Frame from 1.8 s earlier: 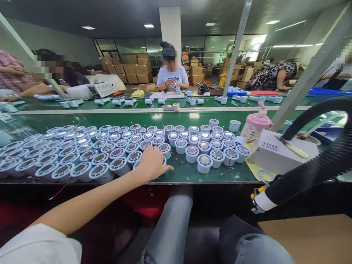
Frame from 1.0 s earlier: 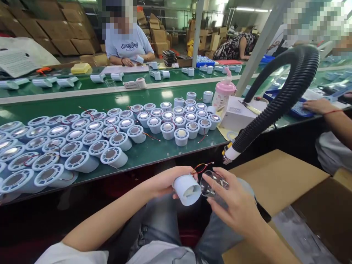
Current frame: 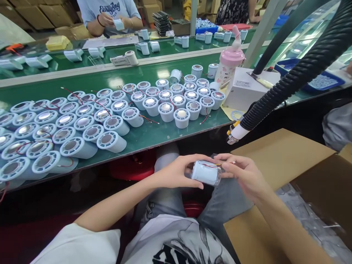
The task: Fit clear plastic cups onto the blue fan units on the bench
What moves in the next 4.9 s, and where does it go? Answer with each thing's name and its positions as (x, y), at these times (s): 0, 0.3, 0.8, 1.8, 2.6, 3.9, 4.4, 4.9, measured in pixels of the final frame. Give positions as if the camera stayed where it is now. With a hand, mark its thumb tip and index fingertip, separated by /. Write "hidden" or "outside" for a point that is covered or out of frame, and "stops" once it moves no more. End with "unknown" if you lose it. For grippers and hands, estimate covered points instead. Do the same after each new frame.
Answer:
light blue fan unit: (205, 173) (204, 172) (206, 174) (207, 179) (205, 177) hidden (202, 64) (202, 64)
clear plastic cup: (215, 174) (213, 174) (213, 175) (214, 180) (212, 180) hidden (202, 67) (202, 67)
light blue fan unit: hidden hidden hidden (131, 133) (131, 133) hidden (111, 132) (147, 144)
left hand: (205, 190)/(213, 161) (205, 187)/(208, 158) (203, 196)/(211, 157) (200, 200)/(214, 165) (201, 197)/(208, 160) unknown
right hand: (221, 164)/(224, 173) (216, 185)/(210, 171) (218, 184)/(213, 165) (218, 164)/(212, 185) (213, 191)/(208, 169) unknown

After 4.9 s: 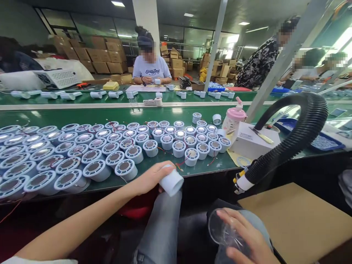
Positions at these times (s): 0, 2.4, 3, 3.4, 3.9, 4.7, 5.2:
light blue fan unit: (171, 181) (191, 161) (207, 209) (211, 219) (207, 221) (208, 223) (209, 225)
clear plastic cup: (223, 228) hidden (225, 215) (221, 222) (215, 225) (215, 227) (217, 228)
left hand: (176, 169)/(176, 174) (200, 147)/(199, 156) (214, 225)/(214, 201) (213, 247)/(219, 206) (207, 246)/(212, 202) (205, 251)/(214, 206) (205, 252)/(214, 206)

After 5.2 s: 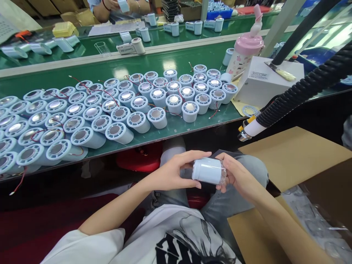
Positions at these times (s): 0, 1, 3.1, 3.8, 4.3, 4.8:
light blue fan unit: (207, 171) (236, 144) hidden (182, 48) stops
clear plastic cup: (215, 172) (238, 150) hidden (182, 52) stops
light blue fan unit: (157, 117) (157, 117) (157, 117) (151, 118) (194, 170) (198, 166)
left hand: (203, 190)/(212, 155) (232, 145)/(237, 136) unknown
right hand: (220, 158)/(215, 166) (231, 149)/(222, 149) unknown

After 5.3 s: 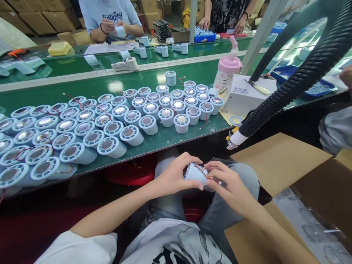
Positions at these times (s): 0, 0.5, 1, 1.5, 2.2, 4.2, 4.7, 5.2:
light blue fan unit: (196, 175) (201, 177) (203, 179) (204, 181) (206, 183) hidden (175, 80) (175, 80)
clear plastic cup: (212, 179) (213, 179) (210, 180) (210, 182) (211, 184) hidden (175, 83) (175, 83)
light blue fan unit: (131, 135) (131, 135) (131, 135) (131, 135) (131, 135) (131, 135) (129, 140) (155, 153)
left hand: (206, 189)/(204, 168) (204, 193)/(206, 165) (203, 198)/(208, 162) (202, 201)/(209, 165) (201, 203)/(212, 169) unknown
right hand: (207, 179)/(208, 187) (212, 183)/(209, 179) (213, 191)/(211, 173) (215, 183)/(212, 171) (217, 167)/(210, 183) (278, 201)/(280, 201) unknown

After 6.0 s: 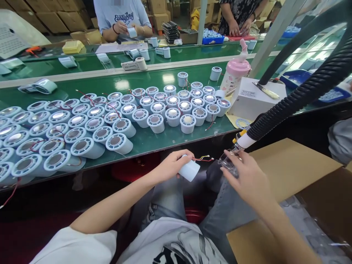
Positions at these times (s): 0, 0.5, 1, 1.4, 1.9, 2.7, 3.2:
light blue fan unit: (189, 169) (198, 172) (202, 171) (203, 177) (204, 180) (207, 183) (204, 181)
clear plastic cup: (229, 164) (212, 178) (212, 175) (212, 180) (211, 181) (213, 184) (211, 182)
left hand: (194, 157)/(196, 164) (204, 186)/(206, 162) (205, 187)/(207, 160) (203, 197)/(210, 161) (201, 200)/(211, 164) (202, 206)/(214, 171) (202, 198)/(208, 165)
right hand: (222, 169)/(219, 155) (208, 179)/(211, 184) (211, 185)/(208, 172) (213, 191)/(212, 171) (215, 182)/(212, 170) (215, 166)/(208, 191) (220, 177)/(215, 167)

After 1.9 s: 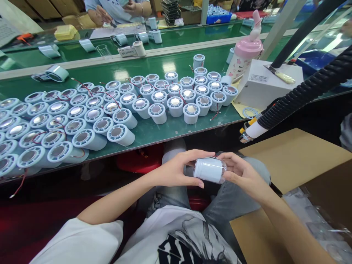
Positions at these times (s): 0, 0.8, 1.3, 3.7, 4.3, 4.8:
light blue fan unit: (208, 170) (211, 173) (209, 171) (173, 62) stops
clear plastic cup: (216, 172) (219, 175) (215, 174) (173, 65) stops
light blue fan unit: hidden (140, 123) (140, 123) (132, 122) (188, 175) (198, 167)
clear plastic cup: hidden hidden hidden (250, 168) (209, 162) (212, 170)
left hand: (206, 190)/(216, 155) (206, 196)/(220, 161) (207, 188)/(212, 156) (149, 125)/(140, 122) (201, 164)/(203, 169) (204, 188)/(209, 158)
right hand: (220, 172)/(217, 160) (220, 157)/(212, 181) (225, 167)/(220, 157) (247, 175)/(235, 153) (206, 169)/(202, 166) (213, 162)/(219, 174)

